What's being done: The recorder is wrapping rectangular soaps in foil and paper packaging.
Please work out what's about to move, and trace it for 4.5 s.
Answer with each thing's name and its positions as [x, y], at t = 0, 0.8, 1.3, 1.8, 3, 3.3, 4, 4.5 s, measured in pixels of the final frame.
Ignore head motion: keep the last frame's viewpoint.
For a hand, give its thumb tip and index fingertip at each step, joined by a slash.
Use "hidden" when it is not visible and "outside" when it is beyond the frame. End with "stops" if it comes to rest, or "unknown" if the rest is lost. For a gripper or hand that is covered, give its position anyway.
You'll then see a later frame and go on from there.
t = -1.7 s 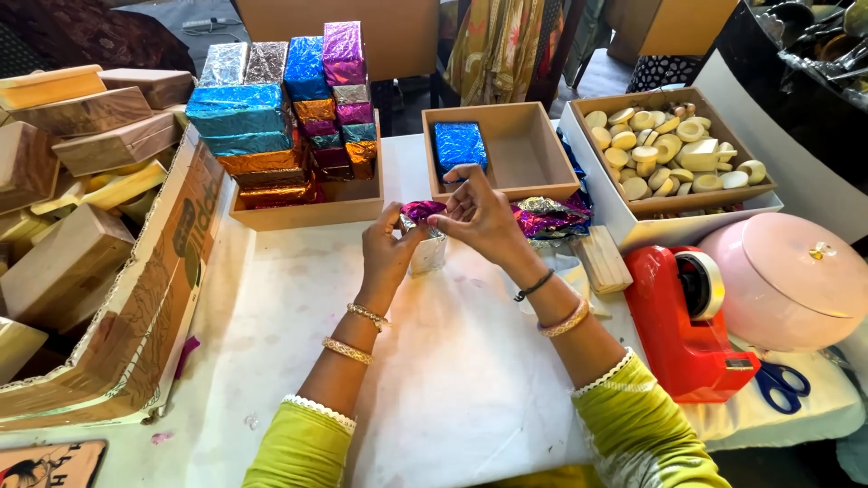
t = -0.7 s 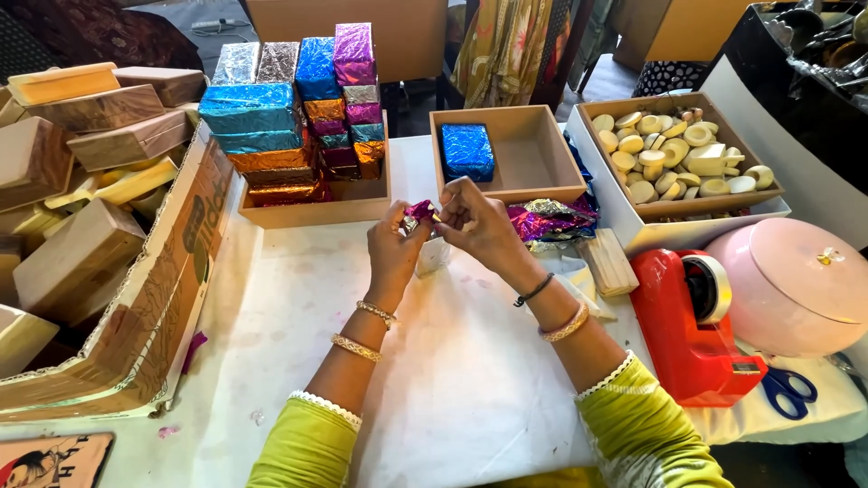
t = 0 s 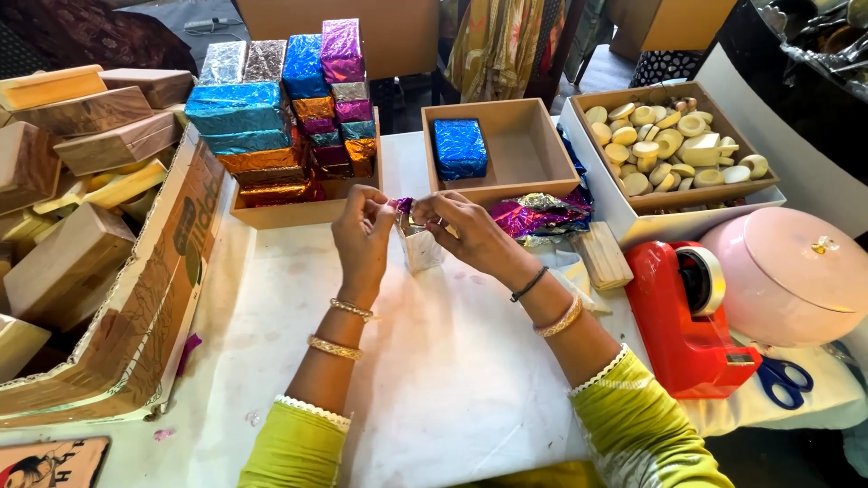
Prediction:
left hand: [391, 206]/[384, 203] [398, 213]/[404, 205] [400, 211]/[383, 202] [405, 227]/[399, 222] [427, 251]/[422, 224] [427, 250]/[422, 223] [423, 246]/[422, 222] [413, 216]/[400, 193]
right hand: [428, 230]/[419, 211] [432, 231]/[420, 208] [433, 230]/[421, 209] [429, 235]/[412, 203] [416, 207]/[413, 202] [447, 173]/[443, 172] [425, 215]/[424, 192] [425, 217]/[421, 193]

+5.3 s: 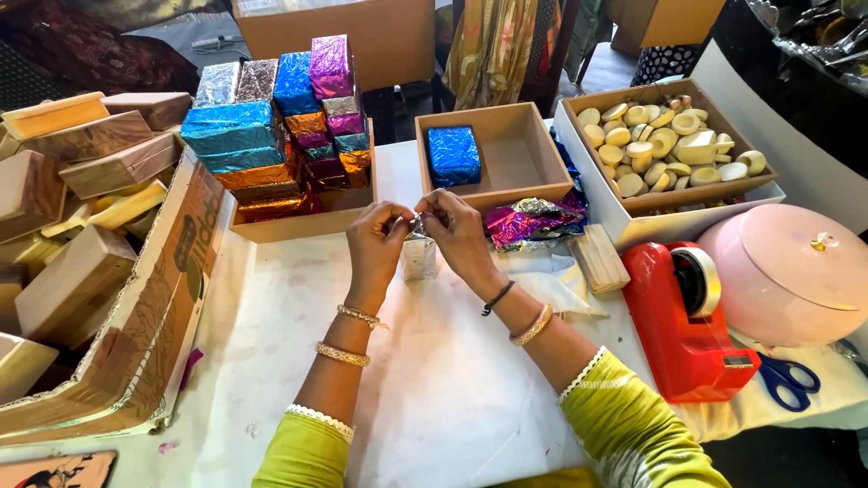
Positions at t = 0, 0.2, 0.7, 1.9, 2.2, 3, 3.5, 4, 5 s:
strip of clear tape: hidden hidden hidden hidden hidden [723, 336] [734, 344] [743, 358] hidden
left hand: [407, 219]/[408, 216] [404, 220]/[407, 217] [411, 228]/[412, 216] [410, 243]/[410, 228] [407, 243]/[404, 228] [412, 243]/[410, 234] [413, 246]/[410, 238] stops
right hand: [426, 218]/[422, 213] [427, 215]/[422, 210] [422, 222]/[426, 218] [417, 250]/[428, 227] [439, 252]/[448, 235] [745, 336]/[748, 334] [740, 341]/[744, 342] [740, 367]/[760, 361] [483, 261]/[489, 262]

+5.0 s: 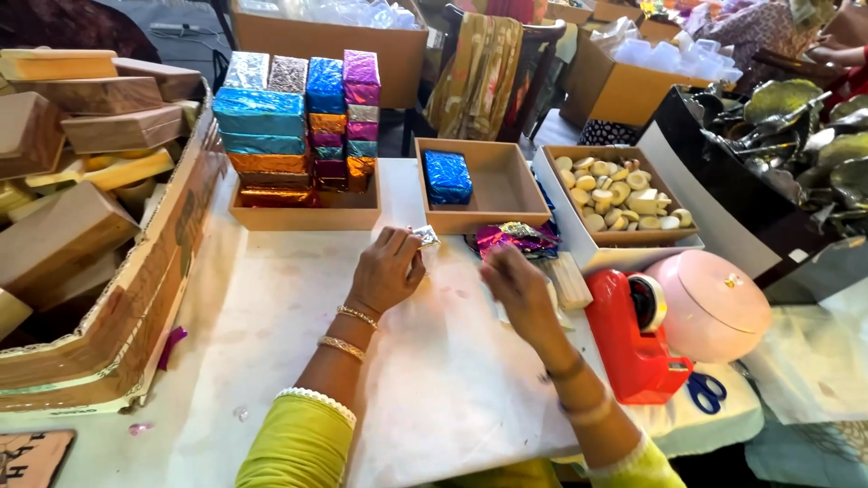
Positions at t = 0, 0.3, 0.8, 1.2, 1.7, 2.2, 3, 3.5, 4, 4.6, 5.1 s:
silver foil-wrapped block: [425, 245] [417, 244] [415, 245] [421, 244] [420, 241] [421, 221] [412, 229] [404, 216] [341, 121] [321, 54] [325, 64]
left hand: [417, 254]/[417, 243] [417, 255]/[415, 244] [418, 254]/[416, 246] [418, 251]/[415, 242] [422, 254]/[412, 215] [422, 264]/[442, 250] [416, 246]/[404, 216] [401, 221]/[389, 207] [339, 117]/[314, 112] [320, 37]/[307, 50] [316, 53]/[308, 60]
right hand: [485, 268]/[489, 269] [421, 227]/[430, 229] [420, 233]/[432, 232] [426, 239]/[435, 227] [441, 235]/[437, 223] [442, 222]/[430, 213] [430, 242]/[429, 205] [431, 232]/[418, 225] [405, 263]/[400, 264] stops

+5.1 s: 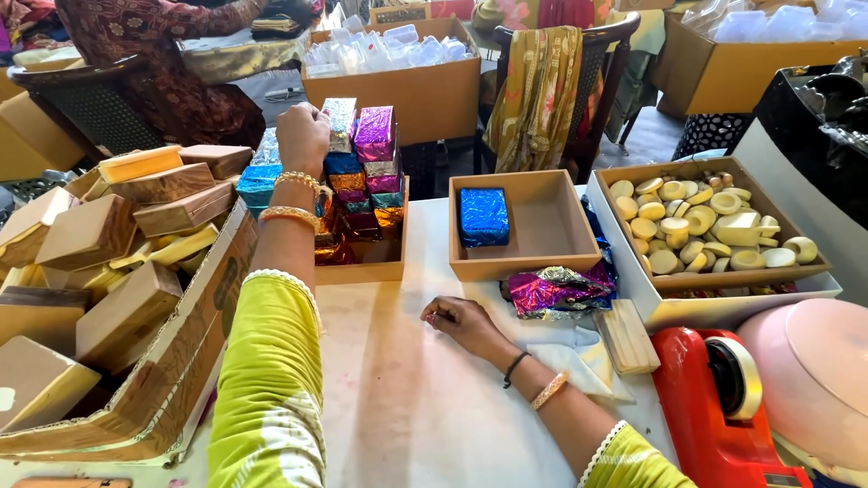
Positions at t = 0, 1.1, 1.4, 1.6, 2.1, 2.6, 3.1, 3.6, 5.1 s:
wooden base with two round holes: hidden hidden hidden hidden hidden hidden [169, 211] [442, 335] [433, 366]
flat pale wooden lid: hidden hidden hidden hidden hidden hidden [174, 195] [422, 281] [420, 301]
white wiping cloth: [580, 366] [580, 366] [580, 366] [580, 366] [580, 366] [580, 366] [580, 366] [580, 366] [427, 393]
left hand: [328, 113]/[323, 121] [318, 193]/[315, 178] [313, 326]/[316, 321] [227, 285]/[225, 284] [214, 254]/[180, 241] [207, 255]/[190, 232] [186, 216]/[160, 208] [437, 354]/[442, 348] [445, 369]/[430, 305]
right hand: [429, 320]/[426, 319] [426, 321]/[422, 318] [432, 321]/[428, 320] [430, 325]/[427, 321] [427, 327]/[425, 325] [429, 330]/[426, 328] [429, 336]/[427, 330] [525, 326]/[522, 282] [419, 380]/[416, 362]

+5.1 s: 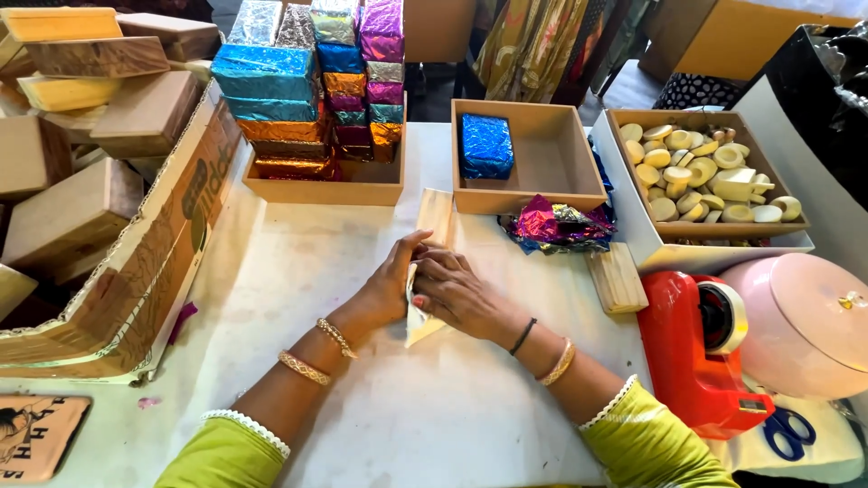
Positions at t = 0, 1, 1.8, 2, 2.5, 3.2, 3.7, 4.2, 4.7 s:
wooden base with two round holes: [423, 291] [449, 317] [432, 280] [432, 283] [428, 287] stops
white wiping cloth: [425, 314] [433, 255] [523, 280] stops
left hand: [434, 296]/[426, 229] [425, 342]/[462, 282] [445, 285]/[427, 256] [441, 279]/[424, 258] [433, 275]/[421, 262] [429, 272]/[419, 256] [427, 272]/[419, 256] [422, 263]/[417, 253] [438, 286]/[431, 242]
right hand: [415, 302]/[411, 285] [445, 269]/[440, 257] [583, 174]/[584, 173] [622, 181]/[636, 166] [614, 188]/[642, 173] [688, 146]/[669, 166] [636, 183]/[641, 158] [662, 141]/[677, 145] [429, 256]/[428, 261]

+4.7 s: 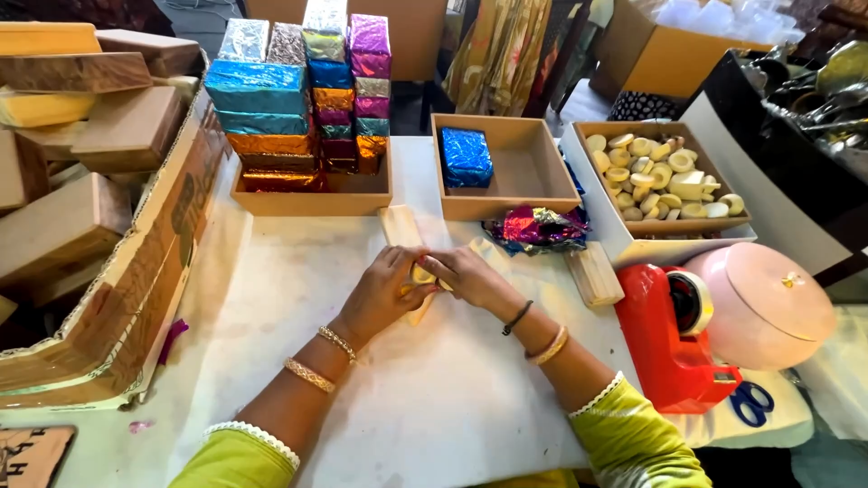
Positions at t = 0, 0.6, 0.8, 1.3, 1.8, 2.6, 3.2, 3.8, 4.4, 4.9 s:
wooden base with two round holes: [420, 293] [421, 289] [419, 290] [418, 290] [435, 288] [424, 278] [419, 256] [426, 253] [424, 263] [421, 252]
flat pale wooden lid: [400, 228] [400, 228] [400, 228] [408, 235] [434, 233] [420, 264] [415, 240] [421, 236] [420, 247] [415, 234]
small round wooden cup: [423, 275] [414, 297] [411, 299] [411, 299] [422, 295] hidden hidden hidden hidden hidden
small round wooden cup: hidden [428, 268] [427, 273] [427, 275] [449, 279] hidden hidden hidden hidden hidden
left hand: [433, 289]/[425, 247] [421, 300]/[412, 289] [399, 256]/[391, 255] [412, 268]/[403, 235] [436, 330]/[441, 257] [419, 294]/[408, 259] [409, 284]/[376, 227] outside outside outside
right hand: [421, 261]/[419, 268] [425, 273]/[418, 252] [429, 264]/[434, 261] [426, 288]/[434, 237] [439, 252]/[447, 217] [438, 292]/[427, 251] [432, 266]/[419, 219] [443, 233]/[434, 213] [443, 246]/[435, 232] [438, 233]/[429, 221]

